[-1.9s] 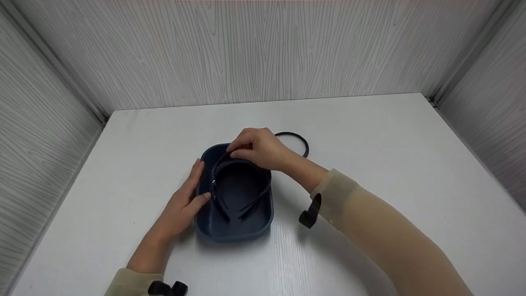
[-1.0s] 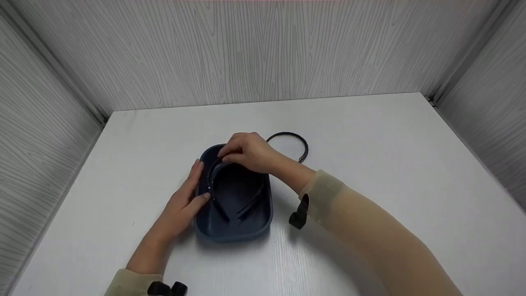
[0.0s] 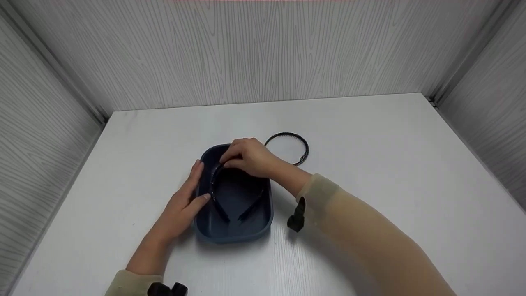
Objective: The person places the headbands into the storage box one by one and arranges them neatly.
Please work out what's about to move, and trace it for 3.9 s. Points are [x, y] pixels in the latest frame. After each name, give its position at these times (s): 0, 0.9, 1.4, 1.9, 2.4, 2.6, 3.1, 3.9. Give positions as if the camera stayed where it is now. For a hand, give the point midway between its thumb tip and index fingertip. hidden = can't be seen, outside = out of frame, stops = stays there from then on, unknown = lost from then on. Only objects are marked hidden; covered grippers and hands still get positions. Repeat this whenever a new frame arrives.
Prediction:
right hand: [218, 159] [219, 161] [218, 161] [218, 162] [218, 162] [218, 162] [219, 155] [278, 112]

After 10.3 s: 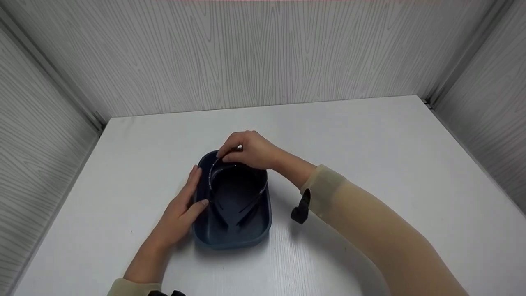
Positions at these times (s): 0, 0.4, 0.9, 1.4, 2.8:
thin black toothed headband: [238, 183] [237, 188] [236, 192] stops
right hand: [217, 154] [216, 158] [212, 164] [211, 166] [212, 168]

